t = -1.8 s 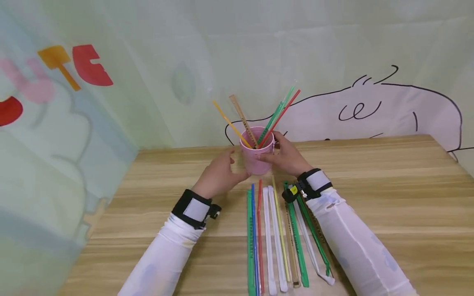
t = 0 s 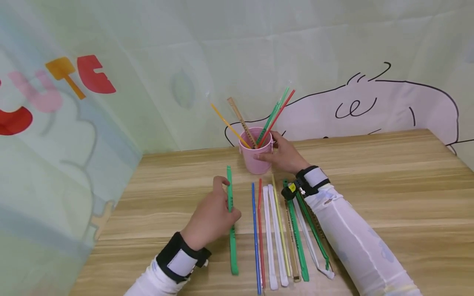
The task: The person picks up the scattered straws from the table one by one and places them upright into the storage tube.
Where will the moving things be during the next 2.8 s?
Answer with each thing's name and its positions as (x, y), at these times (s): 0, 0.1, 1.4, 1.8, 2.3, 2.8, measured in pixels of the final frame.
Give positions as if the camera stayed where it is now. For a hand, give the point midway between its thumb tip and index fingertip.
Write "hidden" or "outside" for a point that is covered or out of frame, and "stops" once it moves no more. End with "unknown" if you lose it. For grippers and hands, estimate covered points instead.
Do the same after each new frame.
wide green wrapped straw: (232, 220) (230, 214) (216, 121) (238, 138) stops
left hand: (224, 194) (221, 190) (203, 117) (221, 131) (227, 139) (231, 144)

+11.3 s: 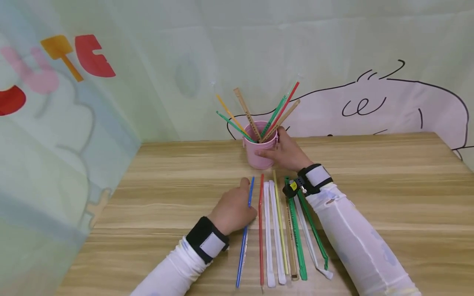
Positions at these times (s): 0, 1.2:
blue straw: (245, 231) (213, 114)
left hand: (242, 195) (202, 109)

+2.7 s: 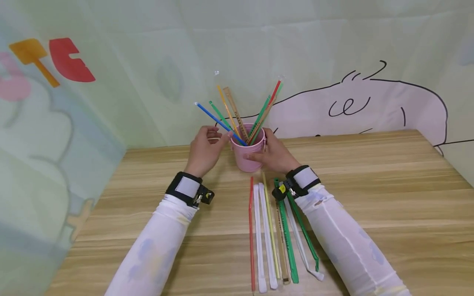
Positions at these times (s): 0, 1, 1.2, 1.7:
left hand: (216, 131) (228, 142) (234, 141) (239, 141)

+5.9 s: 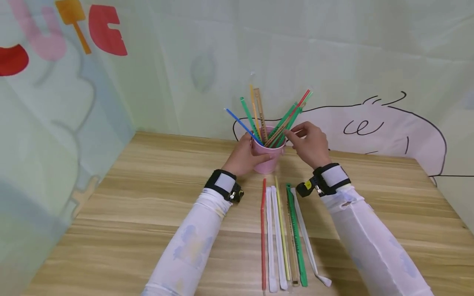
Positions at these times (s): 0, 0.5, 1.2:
right hand: (280, 132) (291, 127) (280, 140)

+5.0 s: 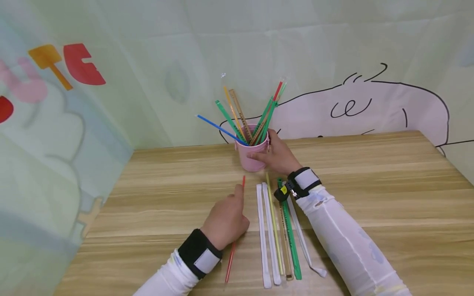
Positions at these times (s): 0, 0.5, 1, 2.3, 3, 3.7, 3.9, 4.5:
red straw: (236, 229) (235, 213) (211, 149) (219, 122) (220, 131) stops
left hand: (233, 203) (228, 188) (202, 145) (215, 124) (223, 133) (239, 139) (241, 140) (243, 144)

